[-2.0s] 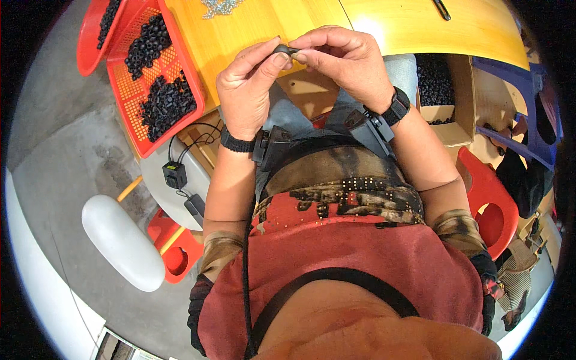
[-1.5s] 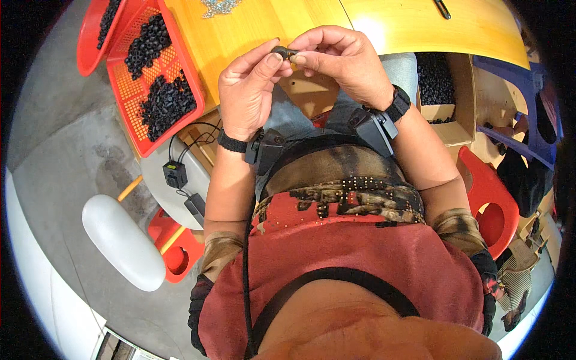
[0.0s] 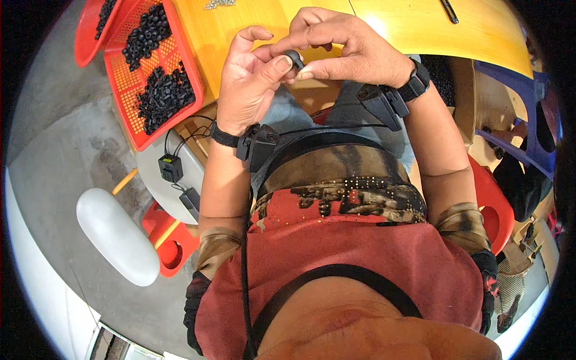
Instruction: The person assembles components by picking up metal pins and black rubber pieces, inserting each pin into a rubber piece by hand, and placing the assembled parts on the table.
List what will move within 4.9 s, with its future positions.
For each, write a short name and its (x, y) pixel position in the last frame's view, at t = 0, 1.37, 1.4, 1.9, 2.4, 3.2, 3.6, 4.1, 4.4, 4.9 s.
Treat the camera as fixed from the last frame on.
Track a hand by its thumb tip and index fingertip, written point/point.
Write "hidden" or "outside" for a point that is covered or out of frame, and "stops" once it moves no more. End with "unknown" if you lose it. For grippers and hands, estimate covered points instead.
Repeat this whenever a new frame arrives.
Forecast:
black rounded rubber cap: (292, 58) (290, 59) (291, 60) (285, 58) (292, 65) (268, 47) (265, 43) (264, 45) (267, 47) (271, 52)
left hand: (284, 59)/(268, 31) (277, 60)/(286, 38) (278, 59)/(287, 37) (278, 61)/(268, 40) (278, 64)/(283, 43) (262, 52)/(273, 42) (256, 44)/(271, 37) (255, 50)/(270, 40) (248, 58)/(272, 39) (254, 58)/(272, 41)
right hand: (308, 81)/(278, 52) (301, 74)/(280, 58) (301, 74)/(278, 57) (292, 67)/(275, 51) (299, 80)/(279, 65) (277, 55)/(262, 40) (282, 50)/(269, 34) (282, 52)/(265, 34) (261, 66)/(248, 24) (243, 64)/(243, 49)

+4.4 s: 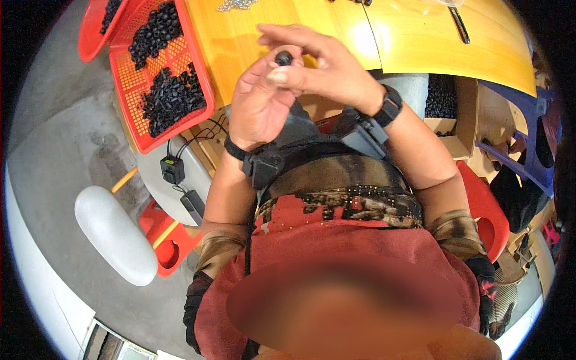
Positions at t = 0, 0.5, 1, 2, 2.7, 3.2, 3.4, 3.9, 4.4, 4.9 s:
black rounded rubber cap: (284, 58) (288, 65) (286, 61) (365, 16) hidden hidden hidden hidden (323, 4) (323, 4)
left hand: (264, 69)/(288, 50) (271, 71)/(289, 53) (265, 60)/(292, 51) (299, 43)/(317, 42) (291, 51)/(301, 42) (296, 53)/(307, 45) (298, 54)/(309, 45) (294, 48)/(302, 37) (258, 45)/(260, 35) (262, 47)/(265, 37)
right hand: (276, 78)/(265, 32) (259, 74)/(257, 58) (296, 73)/(284, 42) (363, 24)/(364, 12) (362, 25)/(360, 17) outside (334, 2)/outside (333, 11)/(331, 7) (271, 14)/outside (300, 47)/(294, 15)

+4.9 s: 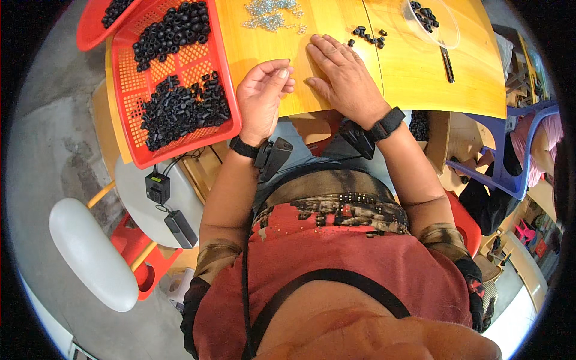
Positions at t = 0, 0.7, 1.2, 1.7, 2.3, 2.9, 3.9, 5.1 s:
black rounded rubber cap: hidden hidden hidden hidden hidden hidden (293, 95) (306, 87)
left hand: (283, 73)/(285, 63) (281, 74)/(283, 63) (283, 75)/(286, 63) (284, 80)/(286, 69) (145, 64)/(144, 63) (166, 53)/(154, 54) (291, 104)/(299, 86) (293, 88)/(301, 79)
right hand: (314, 77)/(315, 47) (295, 33)/(290, 23) (290, 26)/(296, 26) (315, 71)/(315, 66) (312, 73)/(313, 69) (317, 80)/(318, 77) (333, 91)/(331, 85) (339, 98)/(332, 86)

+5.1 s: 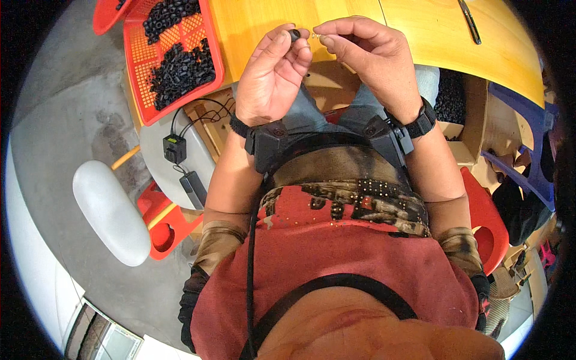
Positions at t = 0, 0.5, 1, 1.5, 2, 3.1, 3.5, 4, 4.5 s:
small silver metal spring pin: (316, 36) (314, 37) (314, 42) (303, 38) (295, 35) (303, 29) (306, 26) (315, 32) (318, 32)
black rounded rubber cap: (293, 35) (297, 38) (305, 40) (301, 37) (293, 34) (301, 29) (303, 27) (313, 32) (315, 33)
small black plunger insert: hidden hidden hidden hidden hidden (359, 2) (351, 13) (339, 31) (336, 30)
left hand: (277, 37)/(287, 28) (279, 39)/(287, 28) (298, 46)/(306, 29) (294, 41)/(305, 28) (279, 35)/(292, 26) unknown
right hand: (329, 41)/(320, 30) (326, 40)/(317, 32) (323, 41)/(315, 32) (314, 43)/(315, 34) (336, 33)/(334, 23) outside (352, 16)/(341, 10) (351, 30)/(337, 22) (348, 34)/(335, 23)

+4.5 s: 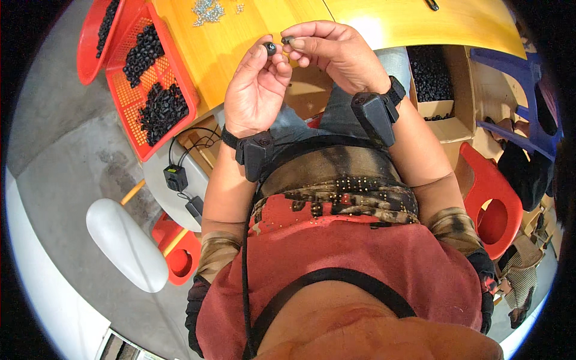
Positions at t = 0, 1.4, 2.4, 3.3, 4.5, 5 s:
black rounded rubber cap: (269, 49) (276, 43) (276, 46) (279, 38) (277, 47) (282, 43)
left hand: (256, 52)/(267, 39) (270, 48)/(272, 36) (269, 53)/(270, 36) (275, 46)/(274, 30) (263, 48)/(272, 38) (269, 44)/(276, 32)

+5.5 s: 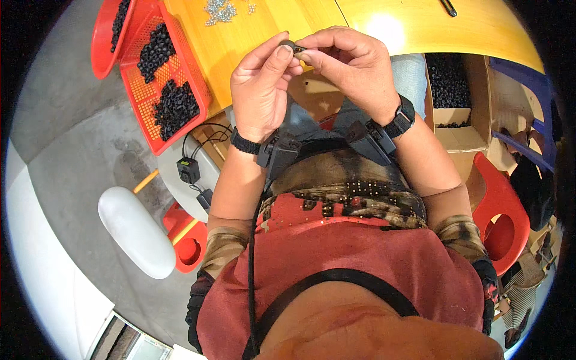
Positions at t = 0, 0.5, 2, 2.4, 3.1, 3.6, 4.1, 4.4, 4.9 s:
black rounded rubber cap: (287, 46) (280, 53) (287, 62) (286, 60) (280, 44) (279, 46) (278, 49) (281, 51) (282, 53)
small black plunger insert: (300, 49) (293, 57) (295, 67) (293, 65) (294, 43) (290, 44) (290, 53) (292, 55) (292, 58)
left hand: (281, 52)/(282, 36) (275, 59)/(277, 42) (281, 67)/(268, 43) (274, 62)/(271, 42) (270, 52)/(275, 33) (269, 55)/(272, 35) (269, 58)/(274, 38) (276, 58)/(278, 37) (281, 61)/(278, 38)
right hand: (308, 56)/(304, 46) (301, 64)/(296, 54) (300, 81)/(281, 58) (296, 80)/(275, 52) (302, 48)/(294, 41) (299, 49)/(292, 41) (298, 58)/(296, 49) (303, 59)/(295, 51) (300, 64)/(296, 53)

